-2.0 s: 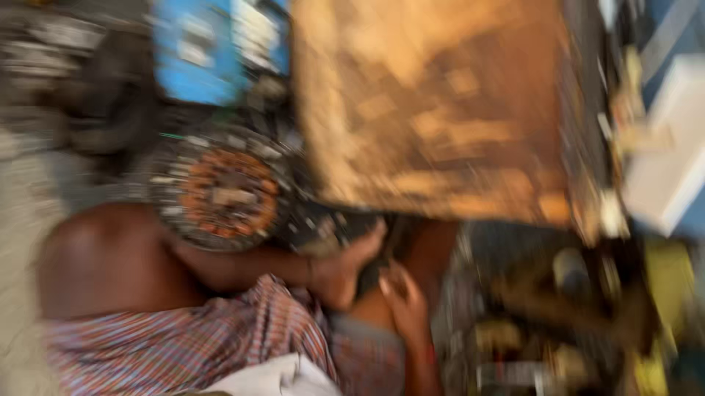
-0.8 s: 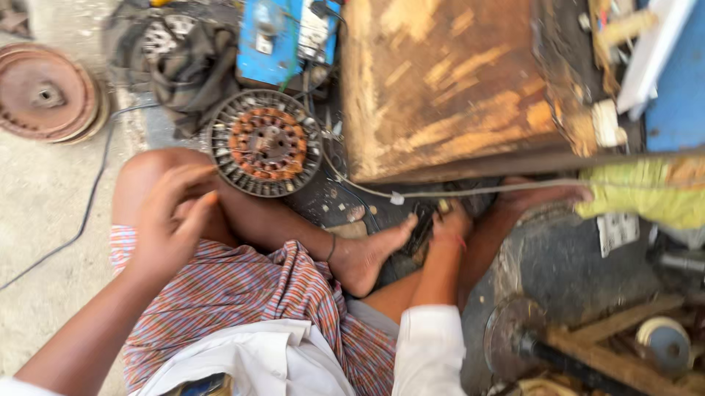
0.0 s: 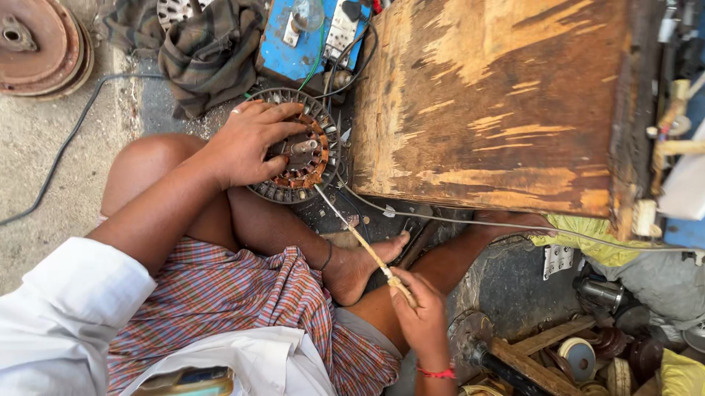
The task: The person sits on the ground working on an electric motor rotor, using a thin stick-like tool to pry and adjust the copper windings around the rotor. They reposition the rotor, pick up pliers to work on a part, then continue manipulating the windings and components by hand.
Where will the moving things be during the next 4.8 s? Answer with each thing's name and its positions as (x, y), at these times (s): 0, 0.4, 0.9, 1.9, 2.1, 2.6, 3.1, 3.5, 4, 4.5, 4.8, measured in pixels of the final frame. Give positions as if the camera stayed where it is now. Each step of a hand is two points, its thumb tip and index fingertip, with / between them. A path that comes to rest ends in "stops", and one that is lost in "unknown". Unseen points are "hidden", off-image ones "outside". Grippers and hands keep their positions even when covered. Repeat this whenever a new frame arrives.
copper-wound motor rotor: (295, 152) (297, 152) (293, 144) (295, 140) (298, 137) (299, 140) stops
thin screwdriver with cream handle: (366, 245) (353, 236) (352, 238) (339, 235) (346, 228) (340, 197) (348, 208) (331, 198) (327, 187) (335, 206) (329, 192)
left hand: (281, 162)/(305, 126) (297, 163)/(311, 140) (299, 153)/(306, 128) (302, 149)/(311, 114) (312, 179)/(309, 108) (295, 184)/(308, 107) (301, 179)/(310, 101) (294, 177)/(303, 105) (296, 181)/(299, 79) (299, 178)/(306, 83) (302, 178)/(302, 84)
right hand: (394, 290)/(394, 273) (391, 283)/(390, 262) (388, 277)/(387, 258) (350, 272)/(355, 257) (351, 255)/(357, 238) (325, 203)/(328, 189) (328, 190)/(335, 176) (331, 214)/(338, 208) (305, 187)/(315, 198) (315, 205)/(322, 216) (335, 199)/(343, 212)

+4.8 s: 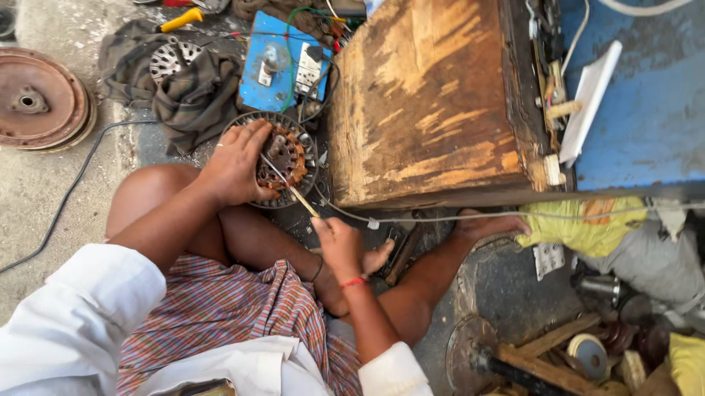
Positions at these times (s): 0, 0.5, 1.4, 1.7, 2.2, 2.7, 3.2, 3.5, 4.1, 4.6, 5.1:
thin screwdriver with cream handle: (296, 194) (313, 171) (320, 234) stops
left hand: (280, 196)/(272, 115) (285, 194)/(289, 125) (281, 202)/(281, 122) (284, 196)/(290, 133) (279, 201)/(292, 138) (276, 201)/(291, 139) (279, 199)/(291, 134) (275, 202)/(292, 140) stops
right hand: (314, 217)/(324, 230) (332, 184)/(354, 194) (298, 201)/(301, 178) (290, 185)/(299, 183) (294, 184)/(297, 180) (297, 176)/(300, 174) (298, 173)/(301, 172) (290, 188)/(295, 182) (288, 194)/(304, 189) (292, 187)/(305, 193) (297, 181)/(305, 192)

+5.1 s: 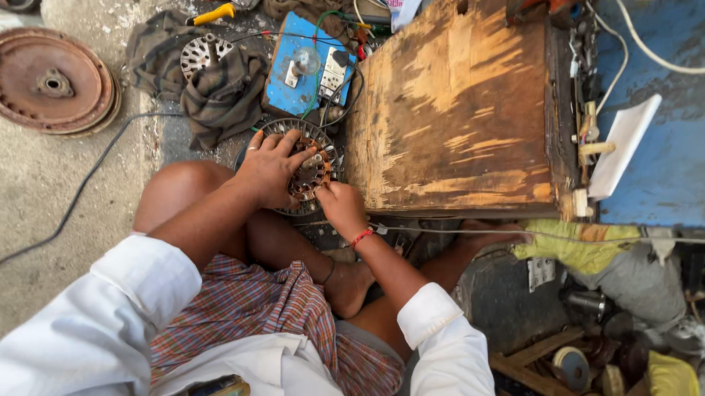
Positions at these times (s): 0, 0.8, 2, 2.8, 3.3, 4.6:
copper-wound motor rotor: (302, 168) (310, 186) (295, 172) stops
thin screwdriver with cream handle: (332, 236) (332, 236) (332, 236) (342, 232) (335, 237) (316, 245)
small copper coil piece: (322, 185) (491, 341) hidden hidden hidden hidden
left hand: (295, 206)/(315, 147) (319, 270)/(358, 220) (293, 215)/(310, 142) (289, 211)/(312, 142) (283, 206)/(311, 141) (292, 210)/(307, 133)
right hand: (317, 184)/(323, 195) (496, 347)/(484, 340) (353, 252)/(350, 241) (358, 245)/(360, 238) (361, 271)/(358, 256) (328, 283)/(326, 267)

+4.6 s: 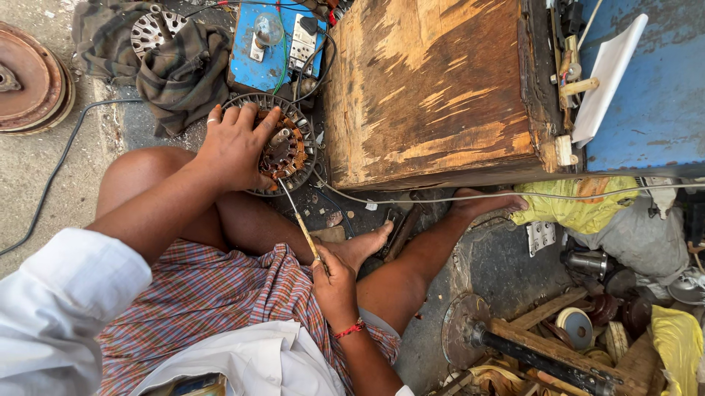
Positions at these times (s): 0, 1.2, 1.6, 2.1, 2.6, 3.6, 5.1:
thin screwdriver with cream handle: (302, 224) (324, 217) (321, 216) stops
left hand: (272, 191)/(278, 106) (270, 195)/(278, 108) (271, 196)/(283, 108) (273, 192)/(286, 112) (274, 191)/(291, 116) (273, 202)/(292, 120) unknown
right hand: (318, 262)/(315, 247) (334, 221)/(331, 210) (299, 199)/(299, 179) (285, 180)/(291, 175) (285, 180)/(296, 173) (282, 190)/(294, 188) (427, 282)/(421, 284)

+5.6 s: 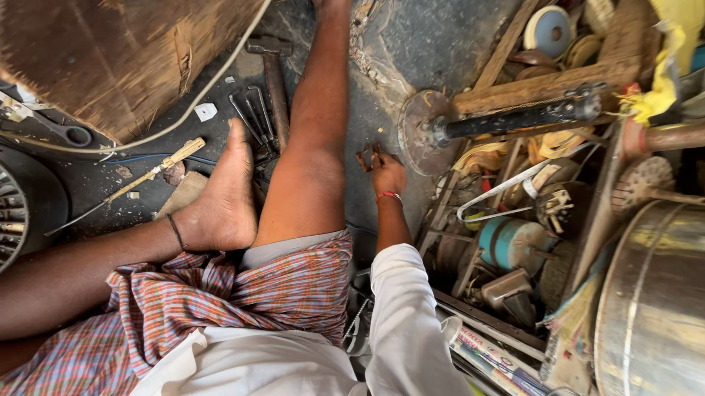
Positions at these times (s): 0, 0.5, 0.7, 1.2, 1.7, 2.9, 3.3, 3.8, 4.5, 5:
thin screwdriver with cream handle: (134, 184) (134, 184) (134, 184) (129, 169) (146, 171) (135, 232) (146, 215) (91, 190) (150, 175) (175, 182)
small copper coil piece: (377, 154) (363, 152) stops
right hand: (370, 145)/(376, 142) (352, 127)/(351, 122) (190, 171)/(186, 167) (155, 149)/(154, 146) (212, 176)/(197, 155) (193, 259)/(193, 241) (193, 239)/(193, 223) (136, 202)/(129, 183) (194, 179)/(182, 161) (214, 183)/(210, 173)

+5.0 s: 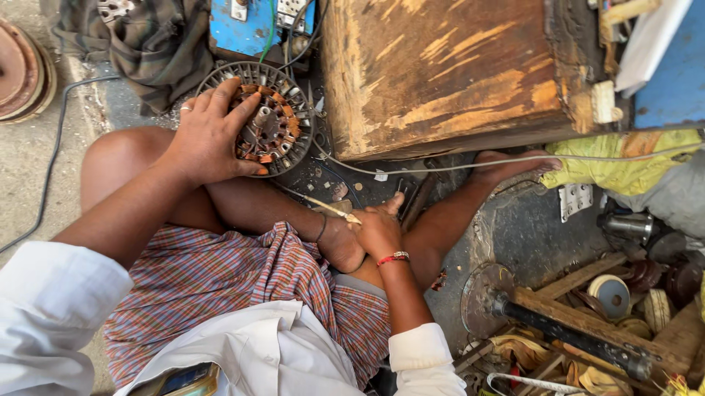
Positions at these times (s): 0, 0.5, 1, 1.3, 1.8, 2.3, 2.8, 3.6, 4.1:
thin screwdriver with cream handle: (323, 205) (323, 197) (322, 189) stops
small copper coil piece: hidden hidden hidden hidden hidden (270, 157) (444, 206) hidden hidden
right hand: (349, 224)/(351, 216) (282, 176)/(279, 154) (272, 157)/(278, 153) (275, 158)/(283, 149) (273, 157)/(282, 152) (277, 147)/(287, 145) (455, 211)/(457, 207) (473, 281)/(478, 281) (335, 197)/(334, 186)

